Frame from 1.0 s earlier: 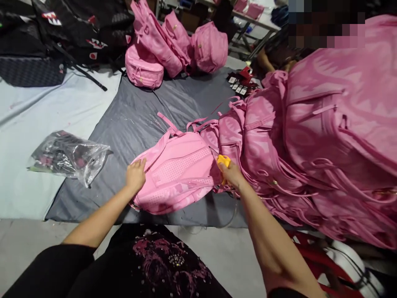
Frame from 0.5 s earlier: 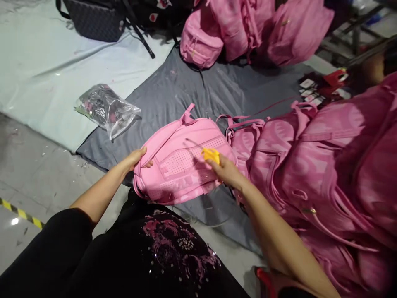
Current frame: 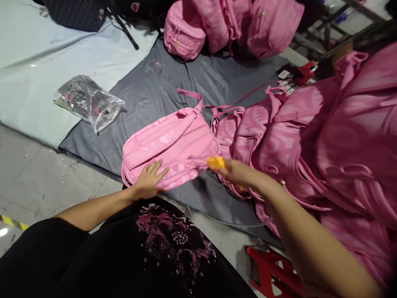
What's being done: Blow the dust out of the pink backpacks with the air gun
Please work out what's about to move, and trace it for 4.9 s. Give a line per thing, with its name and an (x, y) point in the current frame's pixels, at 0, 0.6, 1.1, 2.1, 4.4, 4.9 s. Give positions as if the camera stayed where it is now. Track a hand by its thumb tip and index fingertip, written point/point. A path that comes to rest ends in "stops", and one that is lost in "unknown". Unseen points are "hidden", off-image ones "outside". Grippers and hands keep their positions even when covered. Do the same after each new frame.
yellow air gun: (216, 164) (240, 170) (173, 214) (173, 202) (161, 200) (182, 183)
pink backpack: (169, 151) (174, 149) (178, 149) (182, 146) (161, 132) (202, 157)
left hand: (161, 182)/(166, 164) (168, 174)/(171, 166) (140, 144)/(141, 145) (148, 134)/(156, 145) (136, 151)/(152, 147) (193, 179)/(201, 181)
right hand: (212, 169)/(217, 166) (226, 182)/(228, 175) (171, 220)/(173, 221) (167, 203)/(171, 206) (156, 200)/(158, 198) unknown

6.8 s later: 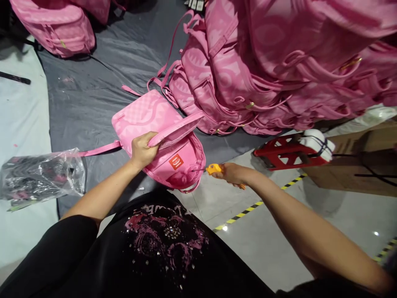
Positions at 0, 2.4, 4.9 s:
yellow air gun: (215, 170) outside (146, 40)
pink backpack: outside outside (84, 103)
left hand: (157, 141)/(160, 139) outside (90, 87)/(81, 79)
right hand: (209, 176)/(218, 174) (200, 16)/outside (146, 42)/(147, 47)

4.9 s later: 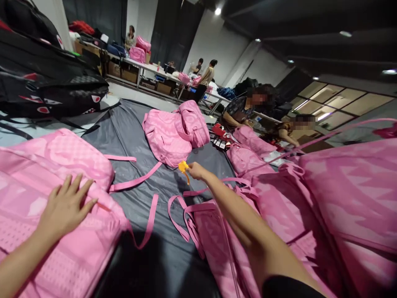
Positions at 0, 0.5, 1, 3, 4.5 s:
yellow air gun: (184, 168) (224, 158) (190, 168) hidden hidden
pink backpack: (194, 123) (194, 123) (194, 123) outside outside
pink backpack: (53, 236) (62, 223) (64, 213) outside outside
left hand: (92, 197)/(91, 181) (81, 170)/(75, 162) (82, 171)/(77, 163) unknown
right hand: (184, 170)/(183, 173) (230, 163)/(232, 168) (195, 166)/(194, 170) unknown

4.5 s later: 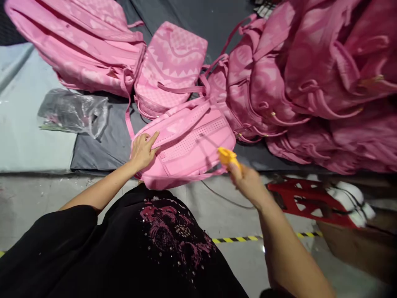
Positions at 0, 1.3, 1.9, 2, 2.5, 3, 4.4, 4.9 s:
yellow air gun: hidden (246, 191) (259, 152) (259, 147) (254, 128) (252, 120) (191, 194) (200, 190)
pink backpack: (183, 145) (185, 140) (174, 153) (172, 152) (182, 155) (184, 157) (196, 136) (205, 130)
left hand: (158, 148)/(157, 132) (175, 166)/(171, 155) (152, 143)/(155, 146) (151, 143)/(155, 146) (158, 145)/(160, 145) (160, 145)/(160, 146) (169, 143)/(175, 141) (183, 137)/(190, 132)

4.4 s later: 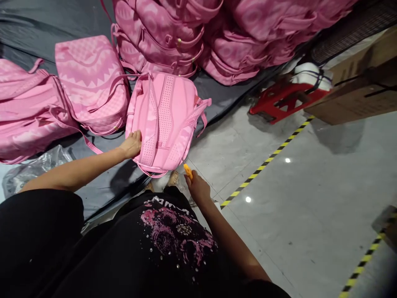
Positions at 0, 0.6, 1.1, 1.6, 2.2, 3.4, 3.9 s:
yellow air gun: (187, 171) (193, 162) (201, 173) (186, 186) (183, 172) (178, 183) (194, 204)
pink backpack: (163, 123) (165, 110) (165, 110) (164, 111) (165, 109) (147, 150) (152, 140)
left hand: (139, 145)/(145, 140) (146, 132)/(149, 124) (152, 132)/(152, 124) (149, 142)/(151, 134) (165, 171)/(171, 161) (135, 211)/(136, 211) (149, 180)/(153, 166)
right hand: (186, 178)/(191, 178) (191, 167)/(192, 170) (197, 176)/(199, 180) (183, 189)/(186, 192) (179, 177)/(183, 180) (173, 186)/(172, 186) (195, 205)/(188, 203)

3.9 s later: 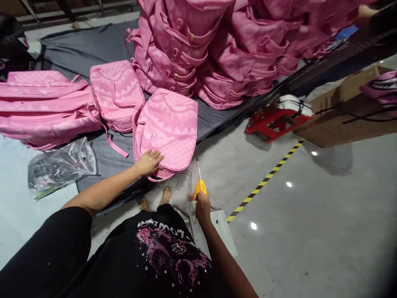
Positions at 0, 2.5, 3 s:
yellow air gun: (200, 189) hidden (155, 115)
pink backpack: (166, 134) (160, 136) (147, 146)
left hand: (161, 168)/(165, 156) (125, 165)/(123, 158) (127, 170)/(128, 155)

